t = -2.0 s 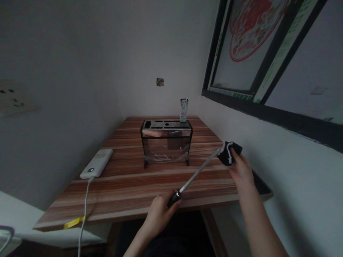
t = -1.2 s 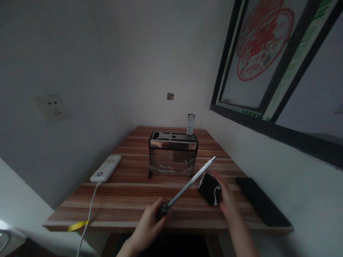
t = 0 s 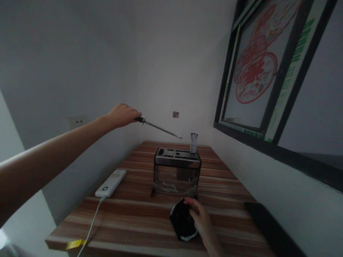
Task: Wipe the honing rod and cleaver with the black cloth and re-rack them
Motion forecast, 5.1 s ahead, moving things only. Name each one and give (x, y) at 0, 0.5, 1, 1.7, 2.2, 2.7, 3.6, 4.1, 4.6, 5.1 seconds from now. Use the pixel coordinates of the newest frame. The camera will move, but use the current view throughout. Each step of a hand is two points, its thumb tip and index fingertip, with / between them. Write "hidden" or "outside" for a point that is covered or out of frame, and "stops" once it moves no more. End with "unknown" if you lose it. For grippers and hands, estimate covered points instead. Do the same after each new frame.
steel honing rod with black handle: (153, 125) (164, 116) (173, 121) (177, 122) (177, 123) (179, 130) (178, 153) (178, 158) stops
left hand: (138, 120)/(136, 119) (155, 91)/(152, 94) (173, 98)/(170, 104) (176, 99)/(173, 105) (178, 100)/(175, 106) (182, 106)/(178, 112) (179, 142)/(177, 144) (180, 146)/(178, 149) (180, 149)/(178, 150) (183, 148)/(183, 150)
right hand: (191, 211)/(186, 203) (203, 193)/(204, 187) (200, 187)/(200, 184) stops

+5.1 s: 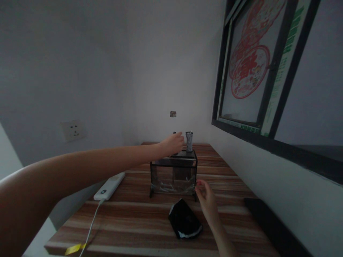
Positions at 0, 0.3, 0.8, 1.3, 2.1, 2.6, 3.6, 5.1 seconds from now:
steel cleaver with pale patterned handle: (189, 150) (189, 150) (189, 150) (189, 150) (188, 149) (189, 149) (198, 124) (273, 188)
left hand: (178, 147)/(178, 149) (180, 144)/(182, 145) (188, 200)/(189, 199) (181, 211)/(178, 218) (182, 213)/(179, 219) (183, 213)/(180, 219) (183, 212)/(181, 218) (183, 227)/(190, 221)
right hand: (197, 187)/(197, 182) (197, 187)/(197, 182) (203, 181)/(204, 177) (201, 130)/(195, 127) (186, 143)/(187, 145) (187, 144)/(188, 145) (212, 100)/(214, 105) (254, 231)/(249, 220)

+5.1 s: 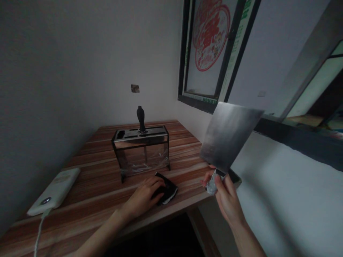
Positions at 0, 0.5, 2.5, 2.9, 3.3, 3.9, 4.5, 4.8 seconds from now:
black cloth with white trim: (165, 189) (156, 205) (149, 195) (136, 180) (120, 158) (134, 171) (153, 190) (153, 192)
steel cleaver with pale patterned handle: (227, 143) (186, 176) (140, 180) (142, 182) (143, 183) (147, 181) (145, 175) (144, 176)
left hand: (161, 194)/(167, 188) (152, 233)/(163, 199) (156, 211)/(165, 190) (144, 193)/(151, 175) (132, 167)/(135, 152) (145, 181)/(150, 165) (161, 203)/(168, 186) (161, 206)/(168, 189)
right hand: (216, 176)/(211, 170) (193, 209)/(191, 207) (159, 215)/(154, 195) (158, 214)/(160, 205) (159, 213)/(162, 205) (158, 211)/(162, 203) (166, 209)/(163, 203) (167, 209)/(162, 204)

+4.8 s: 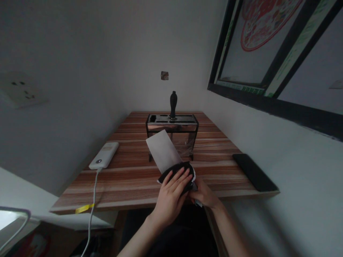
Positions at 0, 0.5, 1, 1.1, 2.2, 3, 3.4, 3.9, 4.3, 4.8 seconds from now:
black cloth with white trim: (177, 176) (177, 174) (163, 156) (160, 150) (162, 146) (177, 175) (177, 175) (171, 166) (160, 147) (151, 137)
left hand: (184, 191)/(193, 177) (183, 189)/(192, 174) (171, 168)/(177, 154) (168, 162)/(173, 148) (170, 157)/(177, 145) (185, 188)/(194, 175) (185, 189)/(193, 176) (178, 179)/(186, 166) (168, 157)/(173, 145) (160, 144)/(163, 132)
right hand: (189, 195)/(184, 189) (188, 194)/(185, 190) (182, 192)/(184, 188) (182, 193)/(185, 189) (182, 194)/(186, 189) (187, 194)/(185, 189) (188, 194)/(185, 188) (183, 192)/(185, 186) (182, 193)/(185, 188) (182, 196)/(186, 191)

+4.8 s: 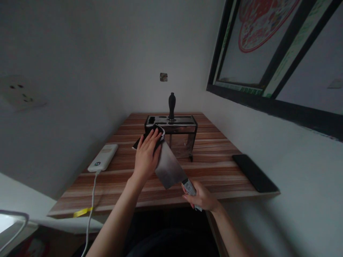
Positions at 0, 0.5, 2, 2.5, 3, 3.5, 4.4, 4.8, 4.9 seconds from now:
black cloth with white trim: (150, 138) (162, 158) (167, 166) (151, 142) (152, 141) (165, 163) (175, 178) (168, 169) (164, 163)
steel cleaver with pale patterned handle: (169, 166) (172, 168) (166, 161) (169, 167) (169, 168) (168, 160) (169, 162) (165, 160) (168, 164)
left hand: (159, 145)/(162, 134) (172, 169)/(177, 156) (174, 177)/(181, 164) (159, 150)/(163, 137) (162, 151)/(165, 138) (173, 175)/(179, 161) (181, 191)/(189, 178) (174, 181)/(181, 168) (170, 173)/(177, 160)

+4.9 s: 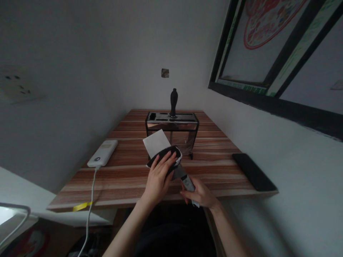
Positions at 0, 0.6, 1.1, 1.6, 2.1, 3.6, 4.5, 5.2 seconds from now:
black cloth with white trim: (165, 160) (152, 136) (161, 150) (175, 177) (174, 172) (154, 137) (176, 177) (176, 175)
left hand: (170, 170)/(178, 157) (159, 144)/(162, 131) (169, 160)/(174, 147) (181, 191)/(189, 178) (181, 184)/(189, 172) (163, 147)/(167, 134) (181, 191)/(190, 177) (182, 189)/(191, 176)
right hand: (180, 193)/(183, 188) (180, 195)/(183, 189) (180, 192)/(184, 188) (185, 194)/(180, 185) (182, 191)/(184, 188) (180, 193)/(182, 190) (185, 194)/(177, 179) (182, 192)/(178, 177)

